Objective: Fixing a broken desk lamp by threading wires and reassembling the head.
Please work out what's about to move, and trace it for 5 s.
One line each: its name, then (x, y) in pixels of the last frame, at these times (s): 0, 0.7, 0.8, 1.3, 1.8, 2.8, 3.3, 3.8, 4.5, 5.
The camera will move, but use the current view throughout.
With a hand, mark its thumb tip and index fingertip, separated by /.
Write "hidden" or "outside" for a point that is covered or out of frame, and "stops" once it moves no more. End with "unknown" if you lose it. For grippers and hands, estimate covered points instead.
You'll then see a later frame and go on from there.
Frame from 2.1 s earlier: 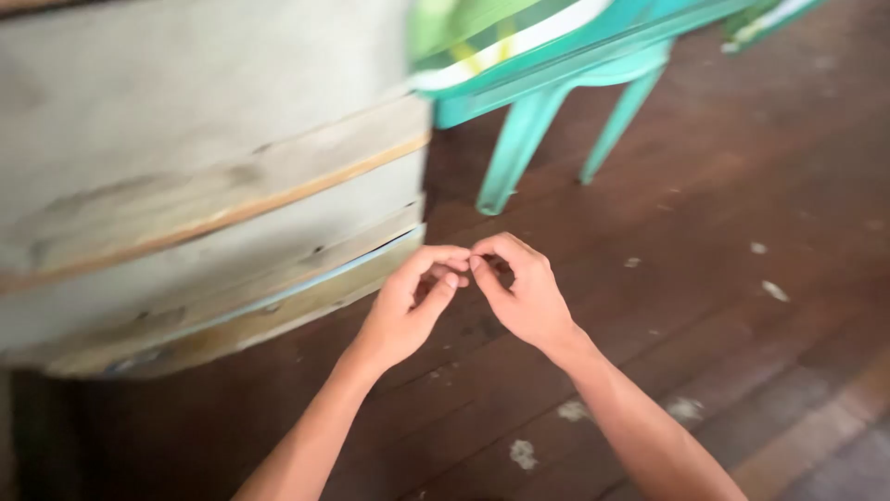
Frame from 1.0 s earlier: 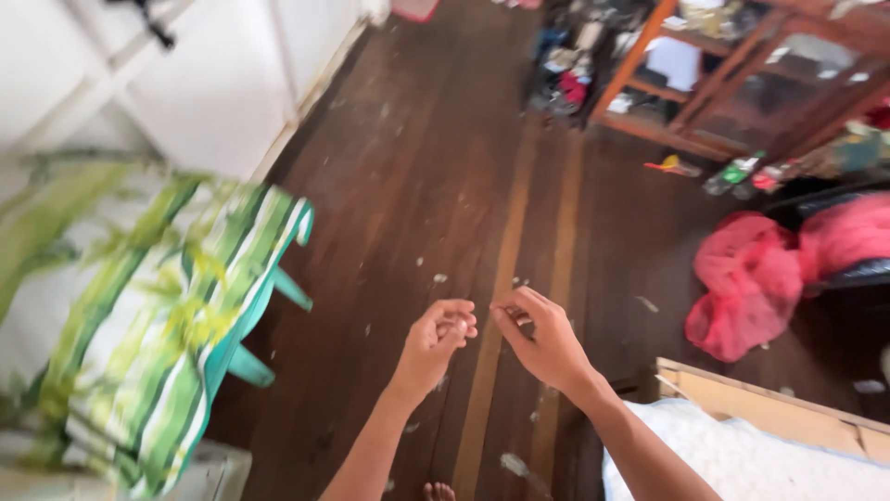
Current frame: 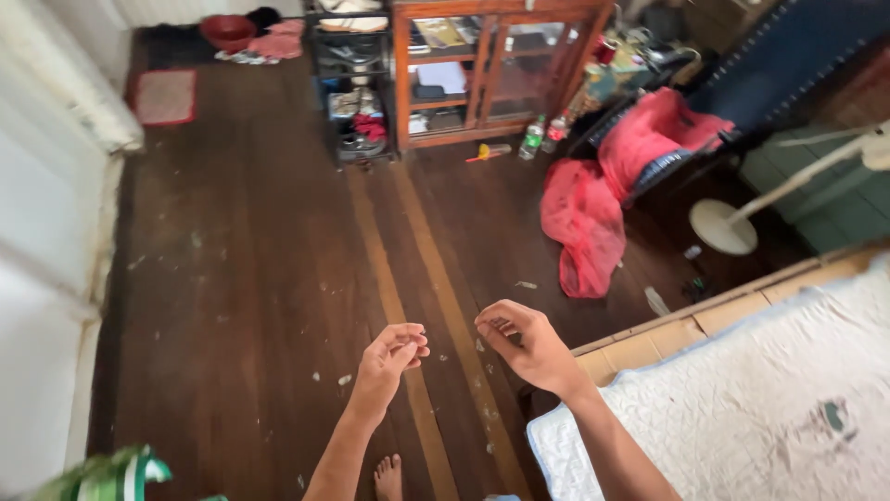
left hand: (411, 345)/(420, 331) (434, 236)/(443, 229) (441, 223)/(449, 215) (465, 160)/(471, 155) (459, 103)/(463, 100) (503, 23)/(507, 21) outside outside outside outside
right hand: (483, 328)/(479, 323) (491, 225)/(492, 224) (498, 206)/(499, 205) (520, 138)/(520, 139) (507, 83)/(506, 84) (542, 3)/(540, 4) outside outside outside outside

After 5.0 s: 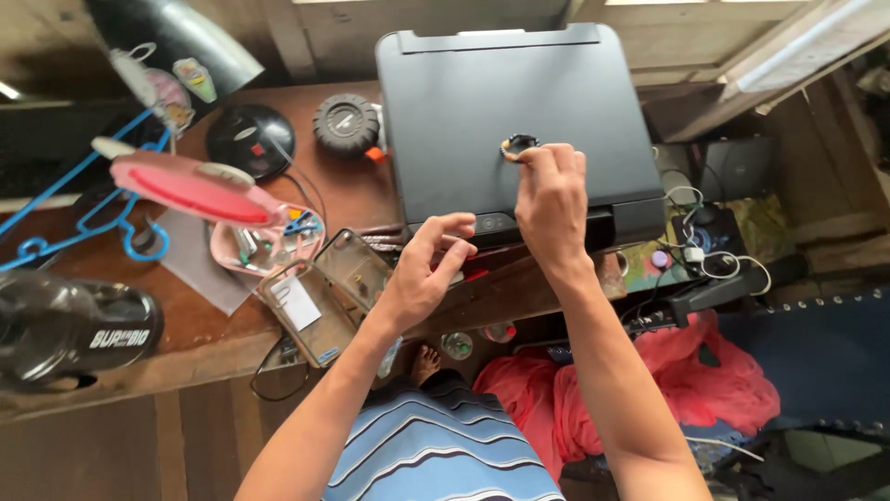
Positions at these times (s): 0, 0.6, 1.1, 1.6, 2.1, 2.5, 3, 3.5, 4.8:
black and orange beaded bracelet: (520, 146) (307, 291) (246, 322) stops
clear phone case with white paper slip: (306, 317) (306, 317) (306, 317) (306, 317) (311, 305) (315, 305) (321, 302) (316, 305) (327, 328)
clear phone case with card pocket: (355, 270) (355, 270) (355, 270) (355, 270) (361, 257) (360, 257) (355, 260) (354, 263) (407, 292)
left hand: (462, 246)/(469, 220) (290, 299)/(284, 279) (224, 339)/(178, 314) (282, 334)/(277, 305) (305, 328)/(301, 309) (305, 316)/(298, 311) (304, 309)/(299, 311) (295, 310)/(291, 307) (299, 325)/(296, 318)
right hand: (524, 162)/(522, 156) (303, 294)/(293, 280) (231, 322)/(225, 307) (339, 286)/(347, 281) (358, 296)/(362, 283) (357, 293)/(360, 287) (353, 293)/(359, 289) (348, 298)/(356, 296) (390, 341)/(398, 334)

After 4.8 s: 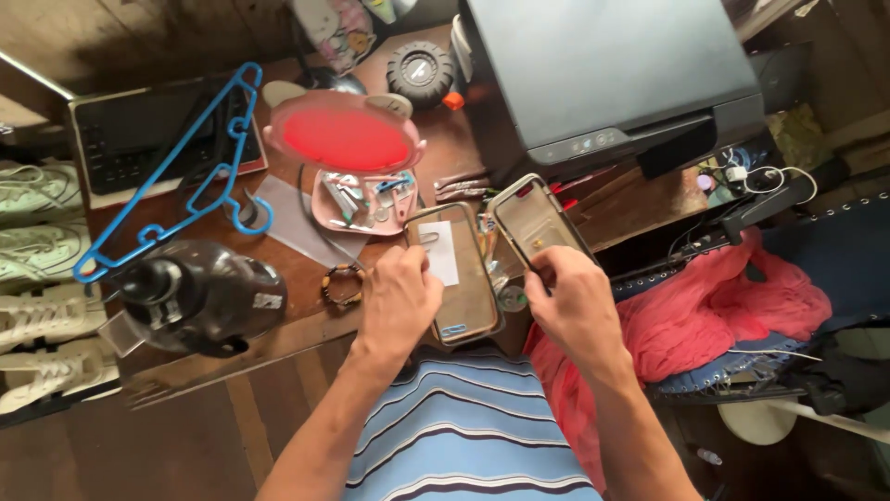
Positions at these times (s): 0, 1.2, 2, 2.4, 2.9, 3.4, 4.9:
clear phone case with white paper slip: (453, 273) (666, 50) (687, 34) (692, 33) (690, 31) (718, 14) outside
clear phone case with card pocket: (538, 227) (736, 17) (765, 18) (755, 26) (751, 25) (740, 29) outside
left hand: (428, 272)/(423, 266) (615, 55)/(610, 49) (639, 48)/(629, 19) (646, 34)/(636, 19) (649, 29)/(638, 2) (699, 105)/(654, 14) (679, 66)/(673, 19)
right hand: (528, 273)/(533, 266) (700, 58)/(702, 56) (776, 65)/(786, 53) (778, 57)/(786, 47) (777, 53)/(780, 45) (773, 55)/(774, 48) (771, 19)/(777, 19)

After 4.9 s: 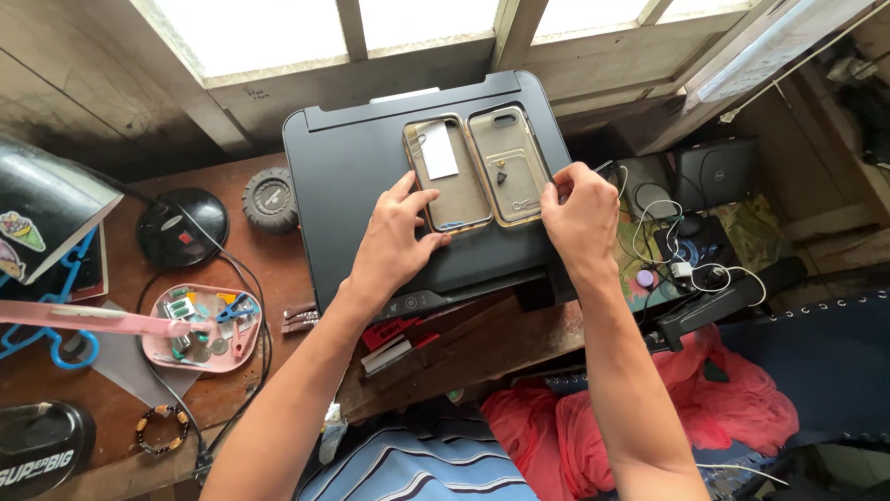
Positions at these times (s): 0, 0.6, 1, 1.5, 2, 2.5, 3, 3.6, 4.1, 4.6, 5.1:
clear phone case with white paper slip: (448, 174) (464, 155) stops
clear phone case with card pocket: (510, 164) (526, 150) stops
green snack wrapper with clear plastic: (332, 422) (332, 422) (332, 422) (332, 422) (332, 422) (332, 422) (332, 422) (328, 379) (291, 413) (289, 432) (263, 426)
left hand: (447, 237)/(436, 193) (465, 221)/(454, 183) (468, 225)/(457, 187) (455, 229)/(440, 184) (346, 361)/(344, 346) (234, 419)/(232, 409) (249, 448)/(251, 438) (298, 447)/(300, 428) (301, 467)/(278, 398) (309, 417)/(301, 372) (262, 399)/(258, 364)
right hand: (549, 184)/(557, 182) (563, 169)/(573, 170) (565, 169)/(575, 169) (540, 177)/(557, 163) (355, 332)/(356, 323) (284, 380)/(284, 370) (321, 422)/(337, 387) (327, 434)/(313, 397) (290, 459)/(280, 443) (265, 424)/(263, 406) (252, 434)/(257, 392)

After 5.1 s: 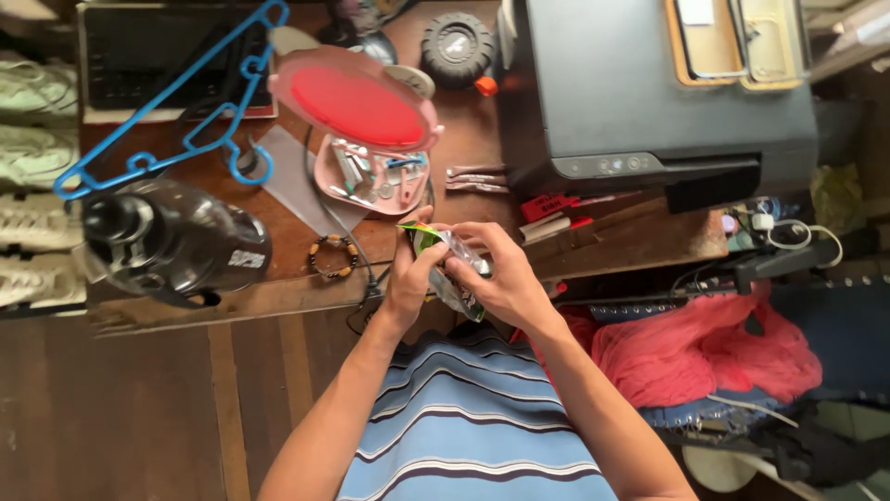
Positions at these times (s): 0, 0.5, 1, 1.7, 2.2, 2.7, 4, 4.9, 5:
green snack wrapper with clear plastic: (445, 264) (357, 300) (196, 350) (167, 285) (170, 277) (144, 283) (191, 322) stops
pink cat-ear mirror with tray base: (357, 114) (357, 114) (357, 114) (357, 114) (357, 114) (357, 114) (357, 114) (436, 159) (453, 173)
left hand: (438, 242)/(428, 211) (342, 284)/(332, 254) (257, 344)/(216, 345) (217, 318)/(173, 301) (197, 309)/(137, 297) (153, 313)/(112, 303) (373, 186)/(342, 153) (377, 180)/(371, 153) (390, 193)/(384, 166)
right hand: (449, 266)/(456, 229) (355, 305)/(343, 275) (191, 360)/(156, 352) (174, 305)/(141, 281) (144, 306)/(120, 286) (119, 337)/(81, 335) (449, 186)/(475, 129) (499, 178)/(495, 166) (516, 191)/(513, 182)

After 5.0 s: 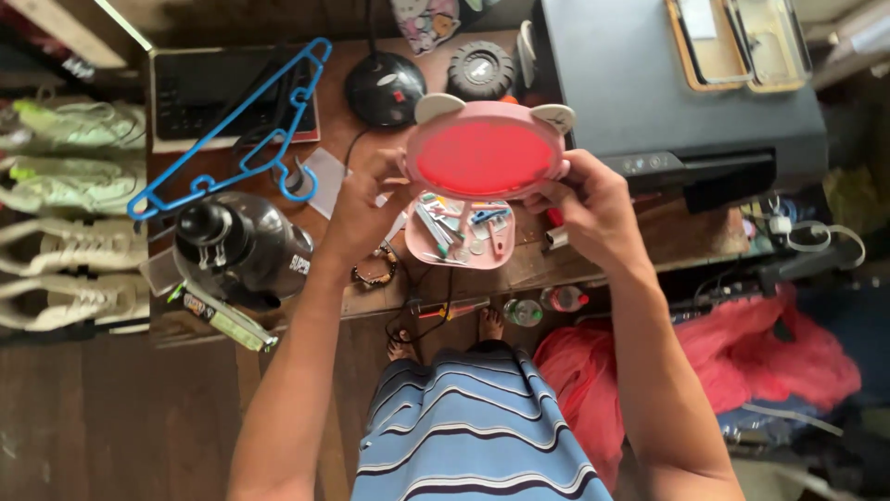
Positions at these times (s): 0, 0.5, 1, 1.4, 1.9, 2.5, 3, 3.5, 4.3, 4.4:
pink cat-ear mirror with tray base: (483, 164) (603, 211) (715, 240) (756, 228) (722, 234) (674, 238) (667, 239) (682, 236) (757, 207) (759, 204)
left hand: (421, 188)/(415, 164) (530, 221)/(534, 202) (650, 245)/(655, 230) (702, 246)/(702, 232) (679, 250)/(679, 237) (635, 266)/(630, 251) (630, 269)/(622, 253) (643, 263)/(639, 247) (713, 222)/(712, 209) (719, 218)/(720, 206)
right hand: (541, 181)/(538, 172) (667, 234)/(665, 222) (684, 288)/(688, 257) (711, 277)/(699, 257) (708, 243)/(703, 221) (659, 224)/(656, 213) (651, 223)/(646, 213) (678, 229)/(669, 214) (842, 216)/(826, 206) (838, 206)/(824, 198)

